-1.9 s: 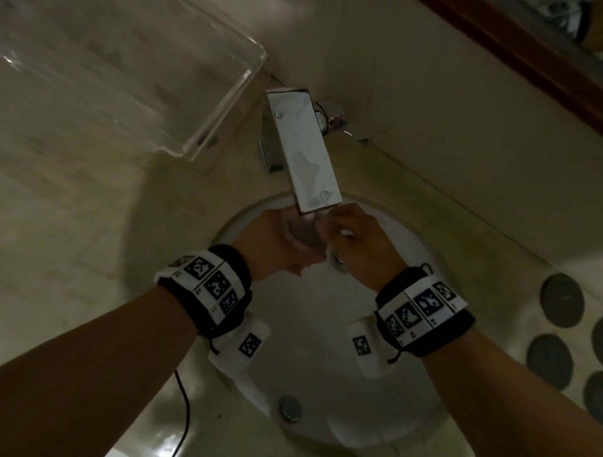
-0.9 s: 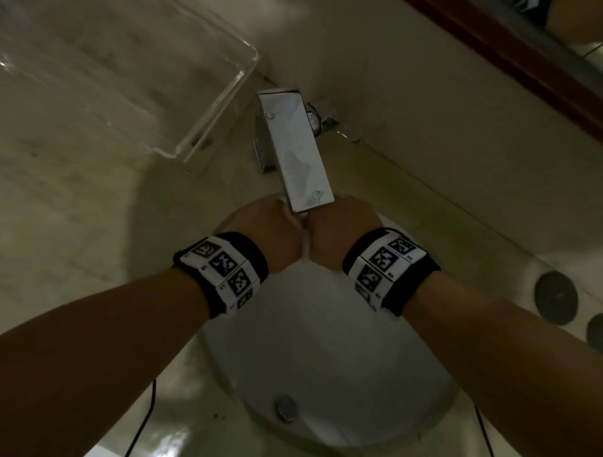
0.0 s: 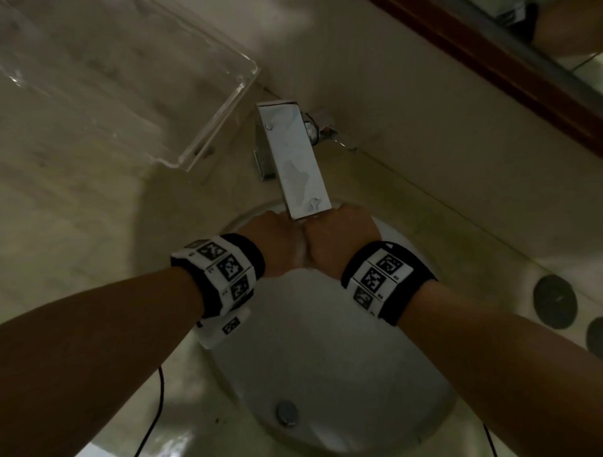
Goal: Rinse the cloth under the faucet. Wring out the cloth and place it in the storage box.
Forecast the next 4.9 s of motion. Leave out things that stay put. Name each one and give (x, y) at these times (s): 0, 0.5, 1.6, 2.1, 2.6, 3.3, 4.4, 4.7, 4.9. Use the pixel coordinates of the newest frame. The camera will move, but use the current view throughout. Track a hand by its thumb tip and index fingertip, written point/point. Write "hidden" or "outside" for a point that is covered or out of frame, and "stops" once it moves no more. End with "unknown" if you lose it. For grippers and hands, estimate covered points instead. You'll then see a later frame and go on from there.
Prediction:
small pink cloth: (301, 245) hidden hidden hidden (297, 229) hidden hidden hidden hidden
left hand: (312, 256)/(304, 236) (298, 240)/(293, 234) unknown

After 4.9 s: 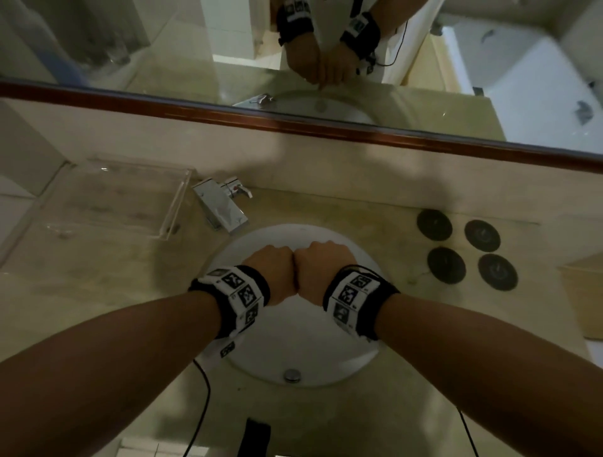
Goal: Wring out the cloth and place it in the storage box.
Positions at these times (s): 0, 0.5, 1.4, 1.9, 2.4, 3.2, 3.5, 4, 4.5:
small pink cloth: hidden hidden (318, 219) (331, 228) (251, 300) (191, 332) (175, 310) (219, 253) (275, 216)
left hand: (290, 276)/(281, 282) (295, 268)/(290, 266) (316, 229)/(311, 211) (323, 201)/(327, 223) (250, 321)/(249, 278) (155, 261)/(167, 275) (184, 299)/(179, 251) (153, 202)/(190, 232) (262, 215)/(252, 213)
right hand: (298, 269)/(306, 276) (295, 299)/(299, 290) (330, 222)/(327, 218) (328, 243)/(336, 221) (263, 287)/(274, 284) (230, 298)/(219, 279) (192, 271)/(200, 280) (259, 223)/(262, 231) (304, 181)/(316, 195)

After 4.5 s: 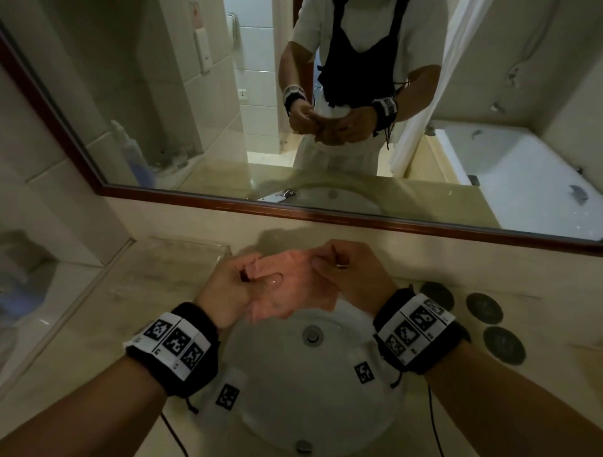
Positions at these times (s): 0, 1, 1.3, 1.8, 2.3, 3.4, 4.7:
small pink cloth: (292, 283) (265, 279) (264, 287) hidden hidden (176, 239) (185, 275)
left hand: (283, 282)/(276, 280) (249, 252)/(260, 261) (268, 263)/(273, 253) (277, 283)/(268, 293) (268, 285)/(271, 290) (173, 241)/(169, 240) (179, 282)/(183, 276)
right hand: (312, 259)/(321, 269) (287, 261)/(294, 269) (288, 289)/(280, 255) (290, 290)/(289, 292) (280, 300)/(275, 304) (183, 237)/(185, 232) (184, 275)/(196, 284)

